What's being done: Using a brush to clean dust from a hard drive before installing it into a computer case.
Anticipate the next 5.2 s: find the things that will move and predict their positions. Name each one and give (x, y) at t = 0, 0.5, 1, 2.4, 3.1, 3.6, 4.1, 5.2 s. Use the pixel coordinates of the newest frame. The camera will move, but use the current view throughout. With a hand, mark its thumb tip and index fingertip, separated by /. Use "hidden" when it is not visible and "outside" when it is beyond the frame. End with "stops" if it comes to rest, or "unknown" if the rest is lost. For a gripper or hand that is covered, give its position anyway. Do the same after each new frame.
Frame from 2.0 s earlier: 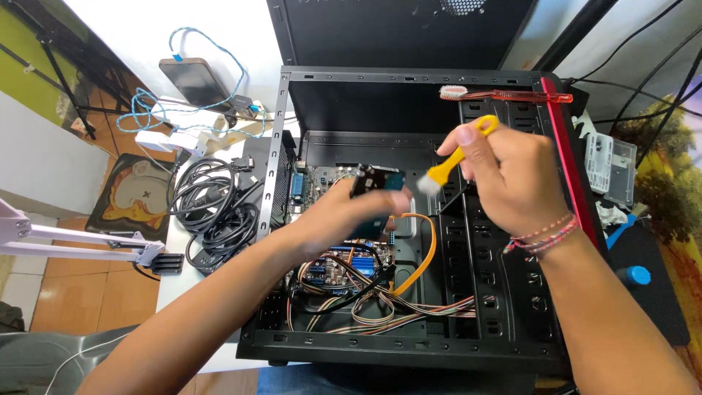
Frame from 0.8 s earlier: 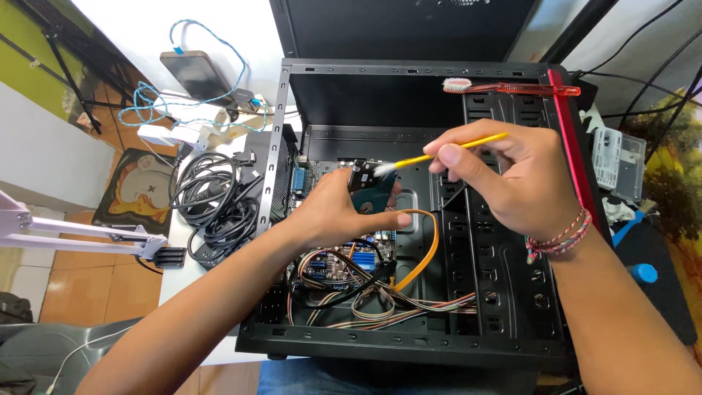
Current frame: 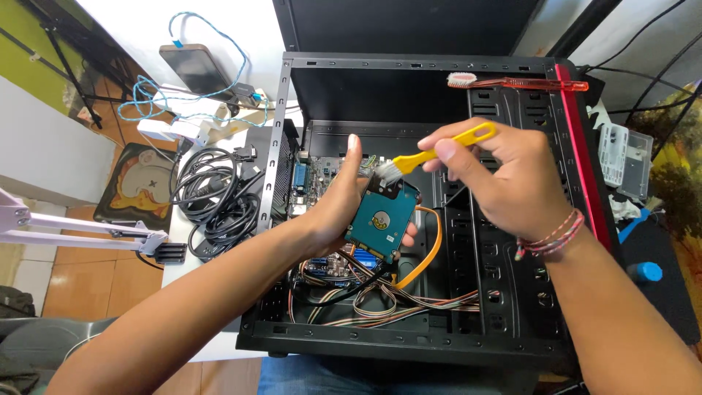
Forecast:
teal and black hard drive: (383, 217) (390, 231) (391, 233) (391, 229) (392, 230) (390, 226) (389, 222) (385, 221)
yellow brush with white bristles: (437, 153) (457, 146) (451, 148) (460, 161) (448, 153) (429, 173) (449, 155) (444, 158)
left hand: (349, 137)/(414, 201) (371, 148)/(426, 229) (371, 151)/(421, 227) (366, 145)/(423, 220) (369, 149)/(423, 223) (369, 150)/(419, 210) (369, 151)/(421, 201) (362, 147)/(419, 187)
right hand: (442, 147)/(429, 144) (466, 131)/(449, 140) (453, 135)/(442, 140) (458, 145)/(448, 149) (447, 147)/(435, 152) (429, 170)/(420, 169) (449, 147)/(439, 146) (439, 149)/(435, 149)

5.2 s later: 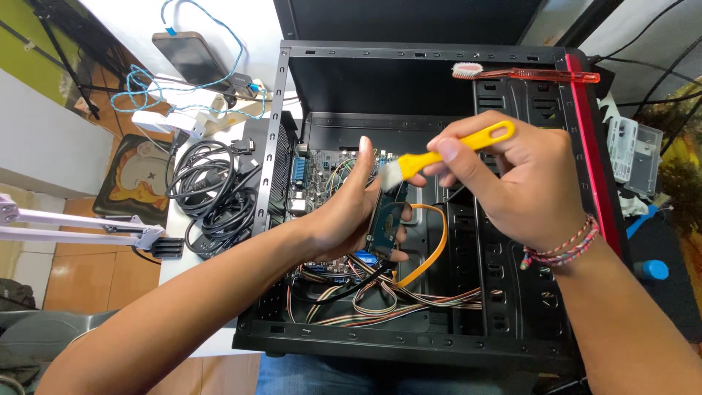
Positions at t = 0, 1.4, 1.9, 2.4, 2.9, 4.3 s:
teal and black hard drive: (386, 218) (374, 201) (370, 201) (371, 205) (385, 220) (393, 211)
yellow brush with white bristles: (448, 154) (471, 158) (452, 167) (468, 150) (506, 111) (496, 145)
left hand: (363, 143)/(422, 183) (372, 142)/(393, 170) (348, 133)/(397, 171) (352, 135)/(400, 180) (395, 165)/(401, 187) (402, 251)/(400, 191)
right hand: (443, 144)/(438, 144) (483, 122)/(457, 154) (472, 145)/(445, 161) (482, 123)/(462, 142) (494, 116)/(491, 97) (493, 164)/(512, 147)

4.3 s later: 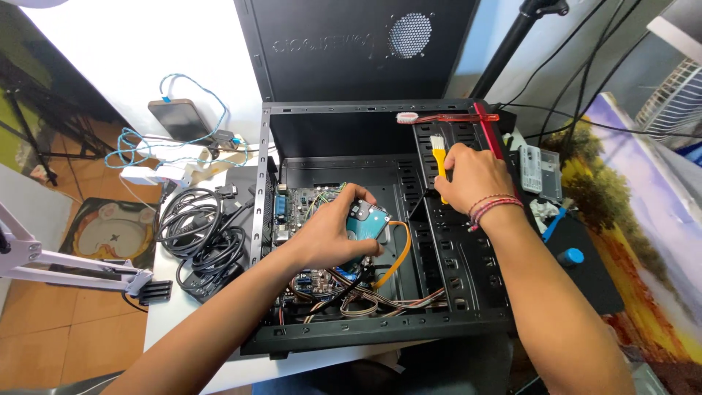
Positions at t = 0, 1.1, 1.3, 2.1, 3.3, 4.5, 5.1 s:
teal and black hard drive: (367, 224) (399, 198) (416, 187) (433, 172) (444, 162) (443, 169) (443, 169)
yellow brush with white bristles: (441, 167) (463, 261) stops
small blue-handled screwdriver: hidden hidden hidden hidden hidden (541, 235) (567, 232)
left hand: (378, 254)/(371, 208) (415, 217)/(403, 179) (441, 186)/(425, 167) (422, 154)/(418, 144) (432, 187)/(425, 144) (551, 211)/(534, 201) (550, 214)/(530, 201)
right hand: (440, 181)/(452, 167) (467, 282)/(477, 261) (459, 243)/(480, 231) (459, 171)/(453, 164) (474, 173)/(479, 140) (535, 241)/(551, 224) (557, 233)/(566, 227)

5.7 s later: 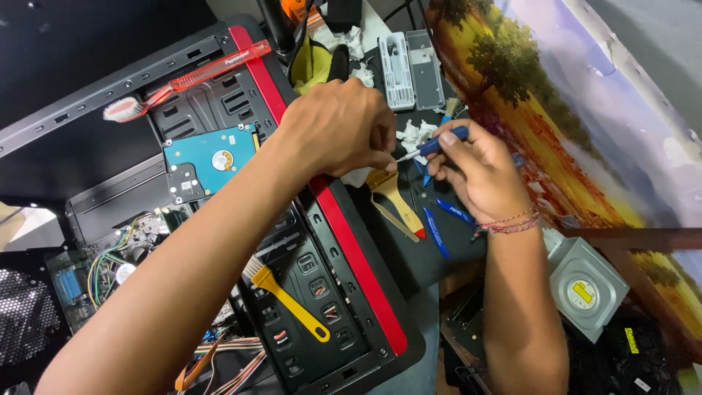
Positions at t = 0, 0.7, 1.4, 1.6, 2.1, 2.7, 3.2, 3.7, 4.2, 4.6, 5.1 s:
teal and black hard drive: (212, 163) (212, 163) (212, 163) (212, 163) (212, 163) (212, 163) (212, 163) (212, 163) (212, 163) (223, 181) (220, 168)
small blue-handled screwdriver: (437, 144) (461, 95) (456, 61) (453, 62) (453, 87) (455, 110) (394, 143) (179, 157) (195, 129) (241, 98) (253, 85)
left hand: (388, 165)/(380, 148) (406, 138)/(370, 127) (386, 136)/(364, 131) (382, 133)/(363, 126) (379, 119)/(379, 90) (384, 118)/(381, 102) (302, 179)/(295, 168) (136, 218)/(96, 205) (149, 226)/(93, 203) (195, 225)/(154, 141) (201, 221)/(163, 141)
right hand: (447, 139)/(438, 137) (466, 90)/(458, 87) (449, 55)/(447, 56) (449, 56)/(447, 55) (450, 83)/(443, 78) (443, 110)/(442, 100) (365, 156)/(358, 145) (155, 203)/(152, 176) (170, 163)/(163, 139) (221, 121)/(209, 105) (225, 101)/(220, 88)

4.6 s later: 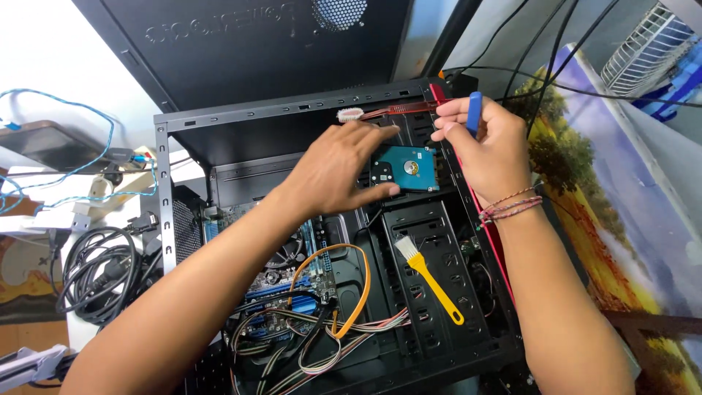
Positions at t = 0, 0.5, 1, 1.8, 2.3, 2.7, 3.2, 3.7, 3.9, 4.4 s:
teal and black hard drive: (404, 170) (409, 160) (411, 116) (402, 125) (358, 139) (342, 117) (329, 147) (359, 182) (363, 185) (367, 185)
small blue-handled screwdriver: (474, 114) (480, 109) (445, 114) (459, 130) (396, 181) (429, 162) (453, 147) (452, 142) stops
left hand: (400, 192)/(390, 126) (398, 191)/(413, 126) (390, 147)/(388, 78) (361, 114)/(385, 91) (353, 140)/(357, 109) (337, 129)/(339, 90) (318, 155)/(321, 132) (359, 186)/(363, 166) (372, 187)/(372, 172) (379, 193)/(376, 182)
right hand: (447, 126)/(443, 113) (454, 114)/(447, 105) (419, 122)/(408, 102) (433, 119)/(438, 106) (405, 165)/(376, 141) (396, 144)/(406, 137) (413, 132)/(428, 131) (423, 133)/(429, 124) stops

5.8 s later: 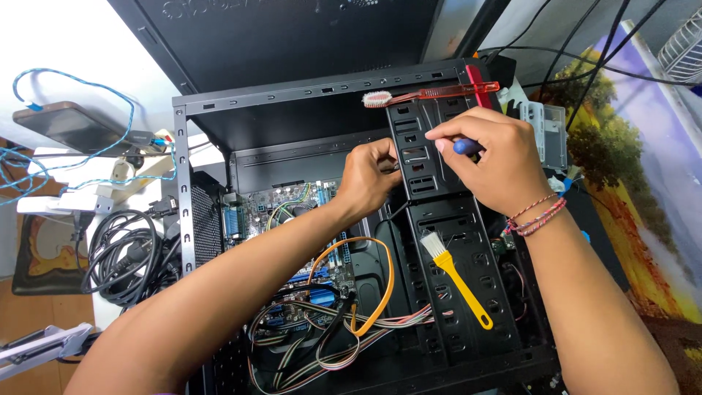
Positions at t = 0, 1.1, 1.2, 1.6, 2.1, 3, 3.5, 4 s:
small blue-handled screwdriver: (465, 146) (457, 152) (457, 152) (456, 151) (458, 148) (451, 156) stops
right hand: (440, 145)/(436, 134) (433, 152)/(427, 142) (434, 152)/(428, 143) (429, 152)/(430, 141) (428, 153)/(430, 143) (418, 164)/(415, 153) stops

